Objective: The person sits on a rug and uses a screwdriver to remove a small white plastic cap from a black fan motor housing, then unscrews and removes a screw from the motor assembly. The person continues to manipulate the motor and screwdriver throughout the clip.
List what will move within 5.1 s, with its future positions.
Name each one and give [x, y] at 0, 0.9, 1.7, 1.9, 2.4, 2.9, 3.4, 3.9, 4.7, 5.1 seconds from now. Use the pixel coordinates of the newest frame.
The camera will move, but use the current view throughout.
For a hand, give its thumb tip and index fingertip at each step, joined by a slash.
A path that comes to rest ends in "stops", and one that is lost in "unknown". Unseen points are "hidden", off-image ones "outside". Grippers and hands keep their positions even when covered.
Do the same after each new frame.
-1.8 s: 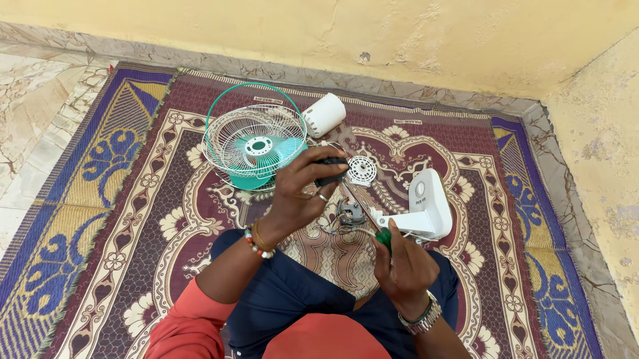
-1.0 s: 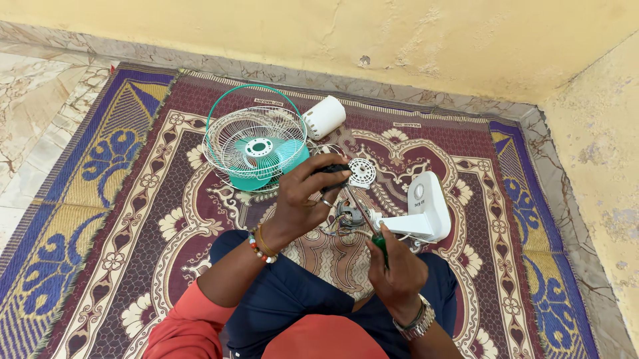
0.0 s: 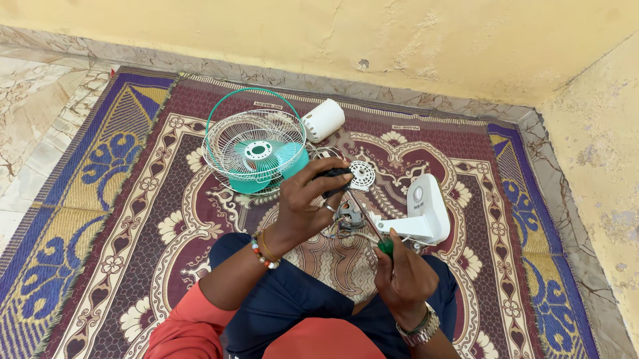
green-handled screwdriver: [380, 237] [376, 234] [366, 242] [376, 237] [374, 242] [368, 249] [376, 256] [378, 259] [374, 252] [379, 243]
small black housing with white plastic stem: [334, 178] [333, 180] [333, 184] [333, 183] [334, 183] [334, 184] [346, 207] [353, 215] [339, 200] [328, 188]
left hand: [344, 192]/[348, 180] [340, 191]/[345, 178] [338, 193]/[345, 180] [342, 193]/[345, 179] [341, 191]/[347, 183] [341, 196]/[347, 187] [352, 215]/[342, 204] [353, 220]/[360, 190] [345, 214]/[347, 182] [339, 200]/[338, 165]
right hand: [377, 246]/[391, 231] [372, 242]/[387, 231] [369, 252]/[359, 251] [371, 245]/[383, 238] [373, 253]/[372, 248] [383, 252]/[367, 271] [386, 264]/[364, 266] [386, 267]/[366, 259] [371, 267]/[379, 251] [385, 253]/[393, 228]

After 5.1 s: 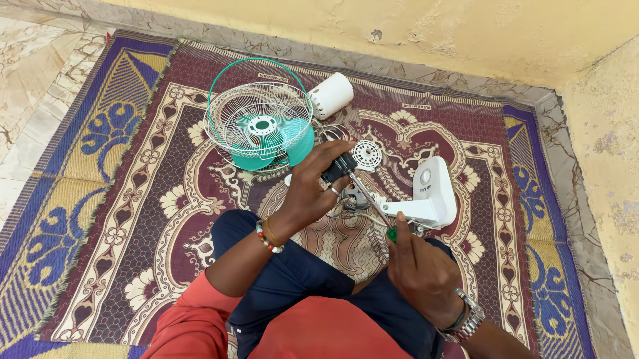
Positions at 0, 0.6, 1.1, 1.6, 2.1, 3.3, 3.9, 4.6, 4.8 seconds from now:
green-handled screwdriver: [387, 226] [378, 226] [357, 239] [358, 261] [356, 261] [345, 315] [339, 310] [349, 279] [355, 277]
small black housing with white plastic stem: [338, 168] [325, 163] [318, 194] [322, 204] [318, 217] [311, 255] [309, 249] [316, 228] [323, 211]
left hand: [348, 180]/[351, 144] [336, 179]/[349, 165] [328, 207]/[335, 192] [328, 218]/[338, 206] [328, 230]/[334, 217] [317, 266]/[327, 256] [313, 261]/[326, 250] [320, 247]/[331, 232] [326, 231]/[334, 212]
right hand: [392, 236]/[403, 213] [381, 240]/[376, 224] [357, 249]/[364, 235] [363, 265]/[351, 263] [352, 267]/[351, 251] [337, 301]/[328, 310] [333, 287]/[329, 305] [341, 263]/[338, 281] [347, 249]/[347, 268]

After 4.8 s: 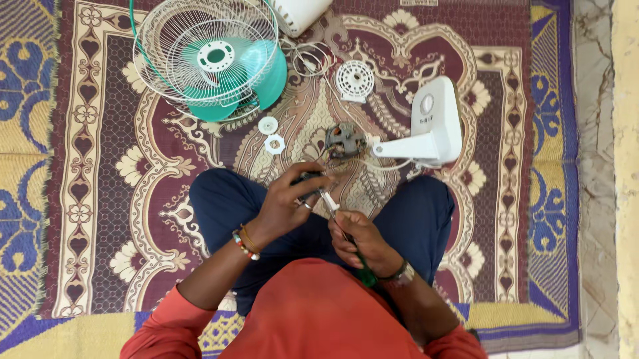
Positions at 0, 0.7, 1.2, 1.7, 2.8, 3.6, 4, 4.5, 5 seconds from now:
green-handled screwdriver: [350, 242] [373, 169] [372, 178] [371, 183] [397, 206] [418, 201] [393, 169] [377, 118] [374, 83]
small black housing with white plastic stem: [312, 183] [306, 143] [304, 142] hidden [279, 156] stops
grey metal fan motor: [345, 142] [345, 142] [345, 142] [345, 142] [345, 142] [345, 142] [345, 142] [345, 142] [329, 174]
left hand: [317, 197]/[326, 178] [310, 150]/[303, 137] [304, 148]/[299, 147] [348, 158]/[354, 148] [330, 211]/[330, 213] [302, 192]/[302, 196] [284, 136]/[282, 150] [306, 110]/[302, 108] [314, 129]/[333, 113]
right hand: [342, 212]/[342, 233] [369, 146]/[364, 163] [367, 156]/[362, 172] [358, 172]/[357, 182] [432, 201]/[440, 182] [428, 204]/[498, 195] [401, 172]/[458, 155] [383, 125]/[419, 92] [378, 95]/[409, 58]

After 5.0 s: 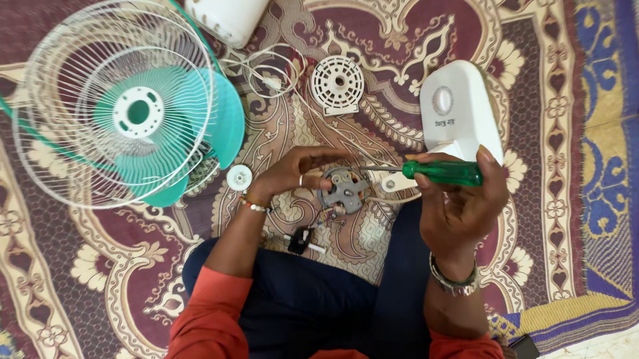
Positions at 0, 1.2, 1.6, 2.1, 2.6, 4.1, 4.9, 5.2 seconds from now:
green-handled screwdriver: [417, 171] [398, 178] [397, 178] [402, 184] [397, 175] [459, 192] [375, 178] [374, 181]
left hand: [330, 188]/[347, 152] [332, 217]/[359, 167] [332, 217]/[362, 169] [333, 216]/[361, 173] [333, 218]/[361, 175] [337, 219]/[365, 176] stops
right hand: [419, 175]/[474, 154] [402, 188]/[446, 169] [418, 193]/[449, 171] [405, 185]/[461, 177] [409, 185]/[441, 165] [461, 203]/[532, 198] [367, 183]/[366, 173] [367, 187]/[366, 176]

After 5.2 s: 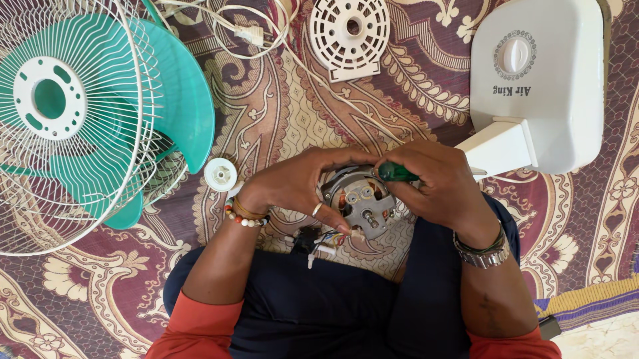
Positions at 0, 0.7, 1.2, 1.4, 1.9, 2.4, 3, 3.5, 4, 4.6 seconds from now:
left hand: [347, 237]/[384, 164] [344, 239]/[383, 168] [335, 243]/[381, 165] [336, 243]/[381, 167] [336, 241]/[379, 165] [337, 244]/[381, 169] [335, 243]/[380, 166] [335, 244]/[378, 168] [339, 244]/[381, 166] [343, 245]/[384, 169]

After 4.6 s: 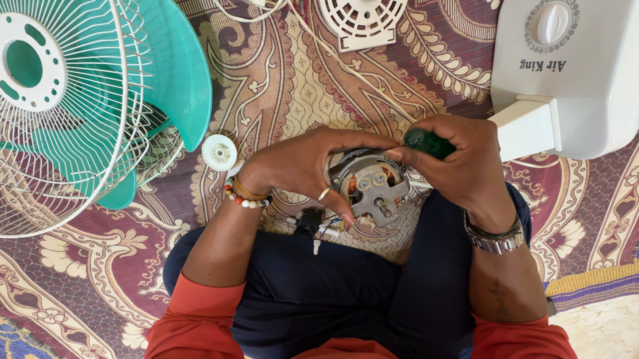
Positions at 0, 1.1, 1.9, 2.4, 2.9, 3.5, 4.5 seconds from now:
green-handled screwdriver: [425, 143] [428, 144] [427, 149] [527, 230] [500, 221] [502, 223] [466, 226]
left hand: [354, 229]/[402, 146] [339, 218]/[385, 138] [344, 221]/[393, 140] [341, 226]/[395, 144] [345, 231]/[401, 151] [345, 230]/[402, 151] [346, 232]/[400, 158]
right hand: [391, 154]/[408, 141] [395, 152]/[410, 141] [397, 152]/[410, 146] outside/[598, 316] outside/[573, 270] outside/[579, 275] outside/[542, 278]

